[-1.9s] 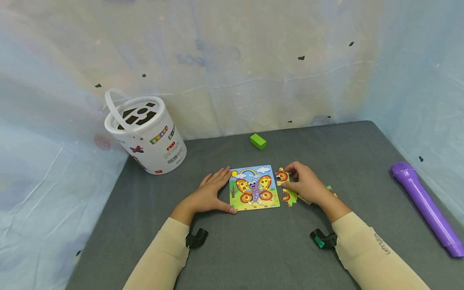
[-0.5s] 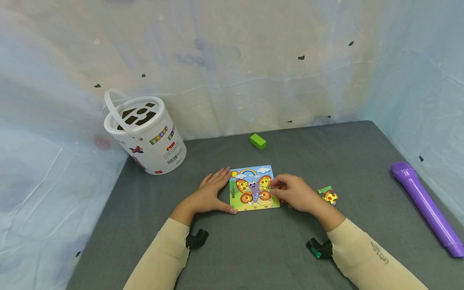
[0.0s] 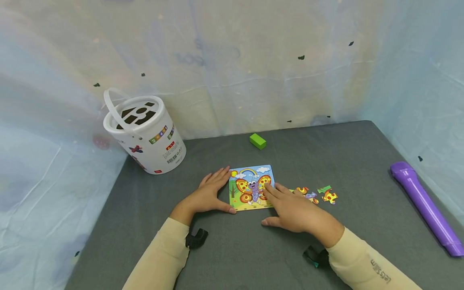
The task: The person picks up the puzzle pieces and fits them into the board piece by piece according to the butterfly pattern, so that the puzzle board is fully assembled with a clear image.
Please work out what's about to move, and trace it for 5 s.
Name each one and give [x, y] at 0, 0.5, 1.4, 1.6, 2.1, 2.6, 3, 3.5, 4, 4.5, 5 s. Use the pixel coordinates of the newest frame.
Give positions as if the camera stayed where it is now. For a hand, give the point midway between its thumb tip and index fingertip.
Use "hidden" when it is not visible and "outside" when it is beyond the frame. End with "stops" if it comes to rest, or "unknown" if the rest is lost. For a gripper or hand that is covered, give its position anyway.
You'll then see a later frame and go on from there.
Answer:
green corner puzzle piece: [290, 199] [290, 199] [290, 199] [290, 199] [290, 199] [294, 196] [295, 191] [297, 183] [296, 183] [293, 188] [290, 188]
right hand: [261, 207] [263, 209] [271, 182] [289, 171] [295, 176] [290, 197] [292, 188] [297, 183] [295, 182] [286, 189] [285, 193]

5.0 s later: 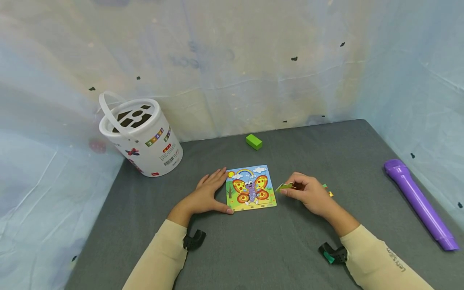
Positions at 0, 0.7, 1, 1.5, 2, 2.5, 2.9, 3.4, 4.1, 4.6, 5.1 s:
green corner puzzle piece: [285, 187] [259, 199] [249, 198] [238, 199] stops
right hand: [281, 192] [257, 196] [246, 195] [236, 199] [234, 205] [233, 209] [235, 217] [231, 220] [238, 197] [284, 179] [317, 163]

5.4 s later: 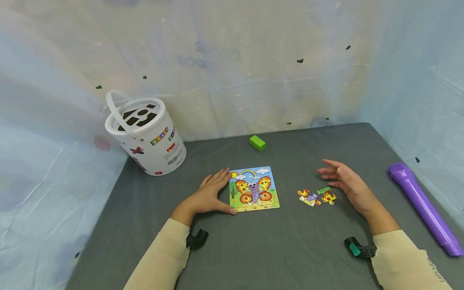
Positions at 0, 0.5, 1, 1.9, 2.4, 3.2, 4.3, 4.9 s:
puzzle piece with purple butterfly body: [309, 197] [306, 197] [293, 195] [254, 194] [253, 197] stops
right hand: [326, 167] [305, 198] [293, 195] [257, 194] [254, 198] [244, 220] [259, 208] [310, 174]

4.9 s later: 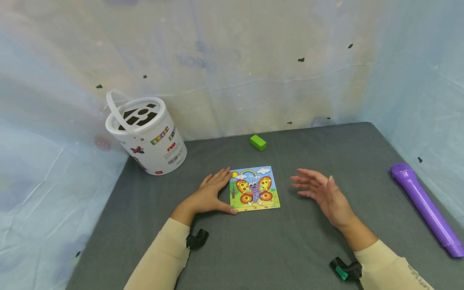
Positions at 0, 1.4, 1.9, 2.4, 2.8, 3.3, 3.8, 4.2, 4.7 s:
puzzle piece with yellow wing and green edge: hidden [328, 195] [313, 190] [291, 192] [275, 195] [251, 188] [241, 188] stops
right hand: [310, 174] [324, 196] [307, 188] [291, 192] [277, 194] [254, 187] [241, 183] [242, 184] [236, 196]

